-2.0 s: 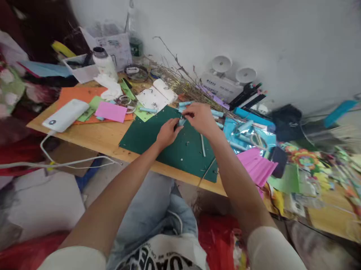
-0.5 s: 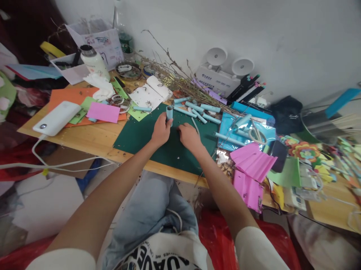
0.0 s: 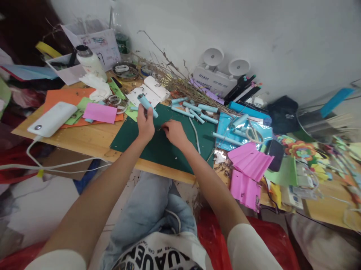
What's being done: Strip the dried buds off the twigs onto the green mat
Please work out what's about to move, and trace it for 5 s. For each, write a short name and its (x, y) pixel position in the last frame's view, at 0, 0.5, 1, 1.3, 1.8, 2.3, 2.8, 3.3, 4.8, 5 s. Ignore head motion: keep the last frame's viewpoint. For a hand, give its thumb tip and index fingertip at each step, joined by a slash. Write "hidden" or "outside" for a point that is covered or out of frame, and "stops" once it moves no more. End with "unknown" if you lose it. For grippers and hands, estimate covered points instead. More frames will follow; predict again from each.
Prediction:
wide light-blue paper tube: (148, 106) (166, 118) (175, 123) (176, 121) (175, 121) stops
thin pale paper strip: (196, 135) (196, 135) (196, 135) (196, 135) (214, 104) (193, 102) (190, 101) (203, 93) (185, 100) (186, 97)
left hand: (150, 107)/(151, 106) (166, 123)/(166, 119) (175, 128)/(175, 125) stops
right hand: (164, 129)/(160, 129) (181, 121)/(176, 119) (179, 118)/(174, 117) (194, 126)/(195, 128) (200, 117)/(198, 119) (181, 111)/(180, 115) (182, 110)/(182, 114) (185, 106)/(184, 109) (180, 112)/(180, 116) (180, 112)/(179, 116)

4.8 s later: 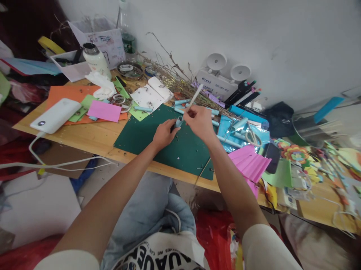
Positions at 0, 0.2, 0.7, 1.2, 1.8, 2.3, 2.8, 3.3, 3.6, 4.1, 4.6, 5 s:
thin pale paper strip: (192, 101) (193, 99) (202, 99) (199, 97) (201, 97) (191, 94) (186, 103) (197, 98) (183, 100) (195, 97) (186, 101) (195, 98)

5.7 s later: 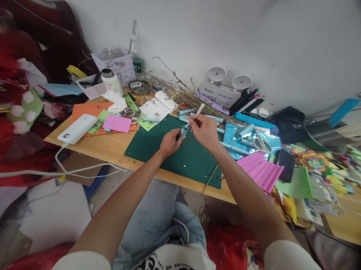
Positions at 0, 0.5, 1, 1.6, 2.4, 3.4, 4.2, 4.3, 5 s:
wide light-blue paper tube: (184, 131) (183, 131) (183, 131) (184, 131) (184, 131) (171, 123) (158, 127) stops
thin pale paper strip: (197, 114) (197, 112) (199, 109) (201, 112) (196, 113) (213, 147) (209, 142) stops
forked dried twig: (180, 81) (180, 81) (180, 81) (180, 81) (180, 81) (180, 81) (179, 84) (180, 82) (178, 101)
left hand: (184, 136)/(182, 135) (184, 137)/(182, 135) (184, 137)/(182, 135) (184, 136)/(182, 135) (184, 136)/(182, 135) (171, 125)/(172, 125) (160, 133)/(156, 126) (160, 134)/(157, 126) (191, 146)/(193, 147)
right hand: (189, 122)/(187, 125) (189, 122)/(187, 125) (190, 122)/(188, 125) (188, 123)/(186, 126) (188, 122)/(186, 125) (202, 146)/(207, 153) (222, 118)/(222, 117) (222, 117)/(221, 116) (195, 150)/(192, 149)

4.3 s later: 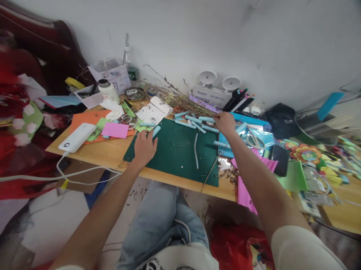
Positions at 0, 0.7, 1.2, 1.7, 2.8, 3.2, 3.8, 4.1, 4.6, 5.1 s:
forked dried twig: (173, 88) (170, 106) (165, 122) (168, 126) (169, 130) stops
left hand: (156, 138)/(153, 131) (185, 147)/(188, 148) (168, 149)/(170, 150) stops
right hand: (216, 118)/(214, 117) (189, 151)/(187, 150) (177, 152)/(176, 149) (171, 142)/(169, 145) (177, 140)/(174, 142) (180, 136)/(179, 141) (180, 136)/(178, 136) (177, 138)/(175, 140) (174, 139)/(174, 134) (176, 138)/(177, 141)

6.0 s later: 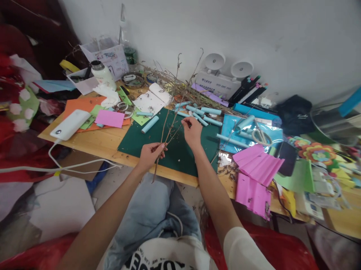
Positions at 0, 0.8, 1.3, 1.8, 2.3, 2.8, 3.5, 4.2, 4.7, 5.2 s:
forked dried twig: (171, 124) (170, 126) (168, 126) (169, 127) (168, 128) (170, 131) (149, 138) (152, 140) stops
left hand: (165, 145)/(168, 147) (160, 150)/(160, 155) (158, 149)/(159, 152) (158, 149)/(158, 155) (157, 149)/(159, 152) (159, 151)/(157, 158) (134, 165)/(134, 170) (138, 174)/(140, 179) (137, 174)/(140, 177) (142, 171)/(146, 171)
right hand: (184, 121)/(182, 122) (185, 123)/(186, 120) (183, 125)/(182, 125) (187, 126)/(183, 126) (182, 128)/(180, 133) (202, 116)/(202, 112) (182, 127)/(178, 127) (182, 126)/(178, 128) (182, 127)/(177, 126) (175, 129)/(176, 133)

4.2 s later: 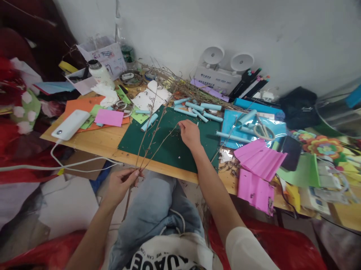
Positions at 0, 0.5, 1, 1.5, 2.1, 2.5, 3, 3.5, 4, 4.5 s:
forked dried twig: (152, 138) (151, 138) (152, 136) (154, 138) (155, 138) (157, 137) (155, 137) (156, 138) (154, 138) (160, 139)
left hand: (138, 172)/(140, 177) (137, 171)/(141, 174) (142, 169)/(146, 168) (143, 171)/(146, 171) (145, 170)/(148, 169) (145, 172)/(148, 174) (144, 172)/(146, 174) (144, 174)/(145, 177) (143, 173)/(146, 175) (147, 174)/(149, 178)
right hand: (181, 123)/(178, 125) (181, 124)/(176, 123) (174, 126)/(175, 130) (179, 125)/(175, 127) (179, 127)/(177, 130) (185, 124)/(182, 126) (180, 125)/(177, 122) (184, 124)/(180, 126) (178, 126)/(176, 124) (181, 123)/(177, 125)

